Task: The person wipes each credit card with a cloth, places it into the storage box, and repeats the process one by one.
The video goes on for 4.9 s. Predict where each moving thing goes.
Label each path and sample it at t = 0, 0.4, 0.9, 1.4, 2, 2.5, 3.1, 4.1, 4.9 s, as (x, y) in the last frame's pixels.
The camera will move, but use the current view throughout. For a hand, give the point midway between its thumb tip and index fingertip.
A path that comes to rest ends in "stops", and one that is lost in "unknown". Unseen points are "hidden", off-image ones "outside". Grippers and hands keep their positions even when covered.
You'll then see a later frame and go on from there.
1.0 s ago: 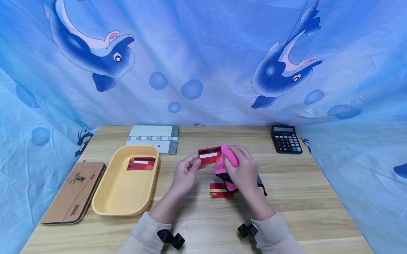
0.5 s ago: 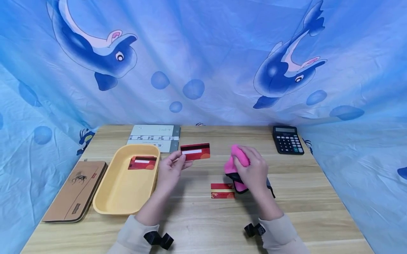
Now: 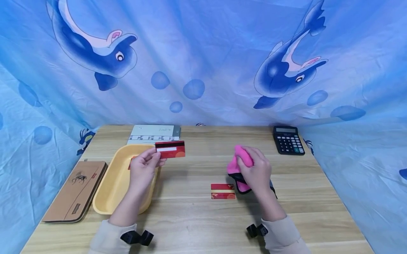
red credit card: (170, 150) (152, 149) (138, 156) (139, 161) (137, 162) (141, 164) (137, 164) stops
left hand: (156, 152) (137, 153) (121, 158) (122, 163) (127, 165) (128, 161) (160, 153) (214, 189) (210, 189)
right hand: (237, 152) (239, 152) (238, 152) (237, 152) (238, 153) (239, 153) (241, 153) (244, 155) (244, 154)

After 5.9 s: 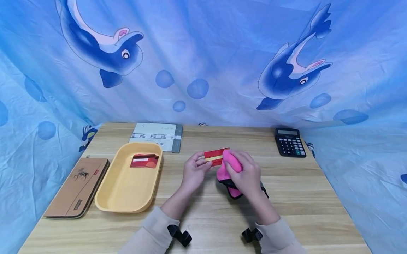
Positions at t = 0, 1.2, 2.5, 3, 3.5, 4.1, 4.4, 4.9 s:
red credit card: (217, 157) (227, 151) (209, 153) (219, 155) (228, 150) (230, 152) (218, 155) (210, 154)
pink cloth with black trim: (229, 171) (221, 170) (241, 170) (233, 168) (223, 168) (221, 170) (225, 170) (239, 169)
left hand: (206, 158) (211, 158) (197, 153) (208, 157) (212, 157) (213, 159) (213, 159) (197, 155)
right hand: (225, 157) (212, 158) (238, 153) (228, 152) (213, 157) (213, 159) (223, 156) (237, 153)

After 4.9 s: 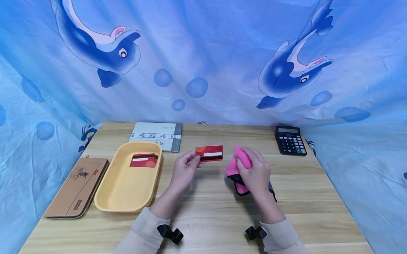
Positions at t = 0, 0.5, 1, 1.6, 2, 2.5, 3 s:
red credit card: (209, 154) (188, 150) (156, 144) (143, 154) (145, 159) stops
pink cloth with black trim: (239, 169) (242, 169) (244, 169) (242, 170) (243, 170) (244, 171) (256, 167)
left hand: (197, 155) (172, 149) (140, 147) (125, 157) (127, 159) (127, 152) (152, 147)
right hand: (236, 153) (239, 153) (242, 152) (241, 153) (242, 153) (243, 154) (255, 153)

